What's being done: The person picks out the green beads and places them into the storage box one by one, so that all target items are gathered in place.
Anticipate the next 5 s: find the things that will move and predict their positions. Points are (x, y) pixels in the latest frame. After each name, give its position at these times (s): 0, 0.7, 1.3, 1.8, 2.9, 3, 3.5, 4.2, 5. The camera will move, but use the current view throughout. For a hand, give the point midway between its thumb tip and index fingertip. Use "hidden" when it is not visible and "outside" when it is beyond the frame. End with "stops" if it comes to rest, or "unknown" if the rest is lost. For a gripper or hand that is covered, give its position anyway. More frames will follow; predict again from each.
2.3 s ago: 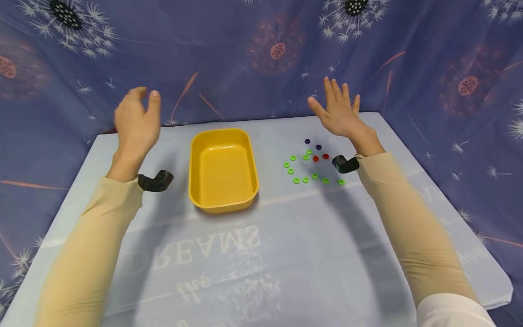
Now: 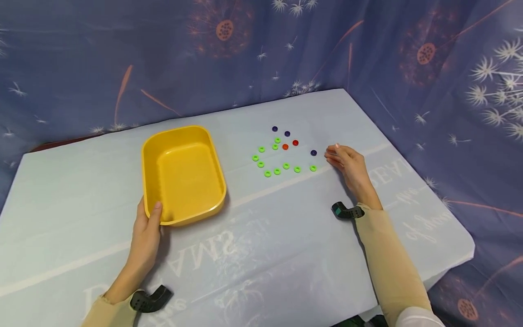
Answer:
green ring bead: (313, 168) (313, 168) (313, 168) (314, 168) (310, 164) (308, 162) (276, 153) (206, 180) (206, 201)
right hand: (334, 145) (317, 163) (313, 166) (313, 169) (311, 165) (308, 162) (274, 154) (204, 184) (206, 202)

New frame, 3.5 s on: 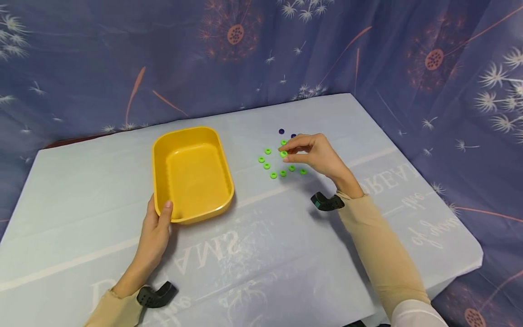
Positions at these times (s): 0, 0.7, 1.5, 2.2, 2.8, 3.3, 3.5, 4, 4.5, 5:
green ring bead: (284, 154) (215, 180) (214, 200) hidden hidden (219, 202) stops
right hand: (282, 155) (213, 183) (214, 201) (216, 197) (215, 198) (204, 193) (210, 182) (252, 155) (285, 153) (301, 159)

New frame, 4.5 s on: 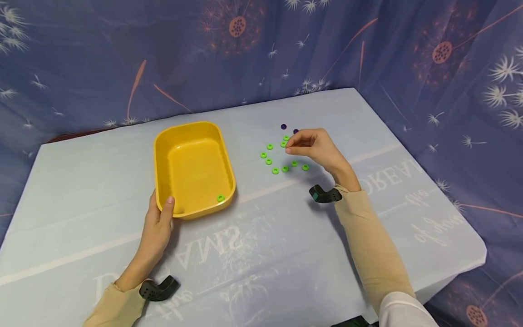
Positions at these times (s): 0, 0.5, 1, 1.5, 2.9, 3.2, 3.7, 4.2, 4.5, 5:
green ring bead: (305, 167) (305, 167) (305, 167) (305, 167) (305, 167) (305, 166) (305, 164) (296, 158) (277, 157) (227, 171)
right hand: (287, 149) (304, 155) (310, 158) (308, 160) (307, 168) (307, 167) (306, 165) (297, 158) (277, 159) (225, 175)

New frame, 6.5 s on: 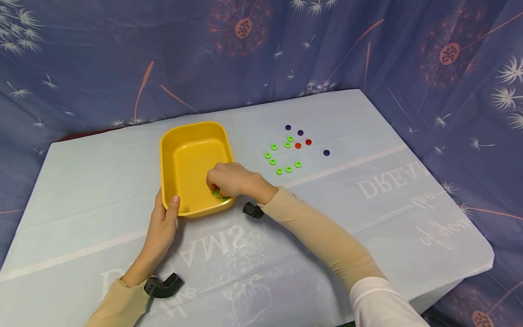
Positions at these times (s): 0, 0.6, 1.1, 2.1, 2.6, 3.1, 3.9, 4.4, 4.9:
right hand: (219, 192) (218, 195) (217, 195) (211, 182) (219, 172) (239, 165) (273, 159) (297, 149) (304, 147)

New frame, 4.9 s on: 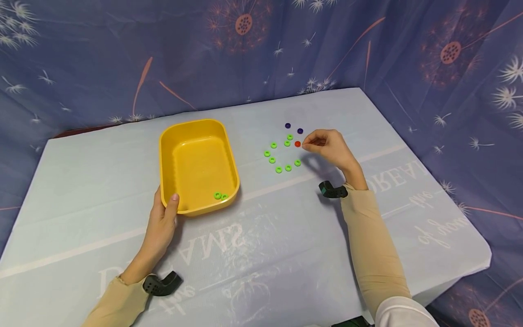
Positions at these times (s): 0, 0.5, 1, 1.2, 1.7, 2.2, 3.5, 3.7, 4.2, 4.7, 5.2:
green ring bead: (297, 163) (297, 163) (297, 163) (297, 163) (297, 163) (297, 162) (297, 162) (297, 161) (291, 152) (266, 148) (231, 160)
right hand: (304, 145) (306, 146) (304, 152) (302, 156) (300, 160) (298, 163) (299, 163) (299, 162) (291, 153) (267, 150) (230, 164)

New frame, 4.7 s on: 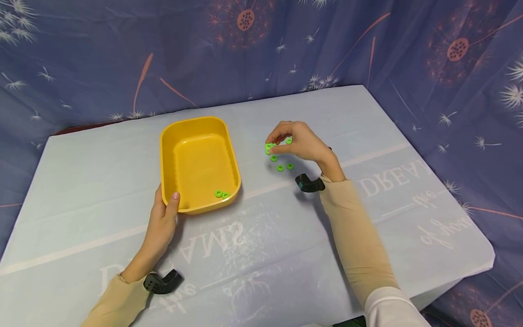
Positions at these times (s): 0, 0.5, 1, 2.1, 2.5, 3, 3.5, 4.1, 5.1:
green ring bead: (268, 146) (232, 159) (213, 174) (221, 186) (222, 188) stops
right hand: (268, 148) (231, 162) (211, 176) (223, 184) (224, 184) (225, 185) (225, 185) (214, 181) (272, 150)

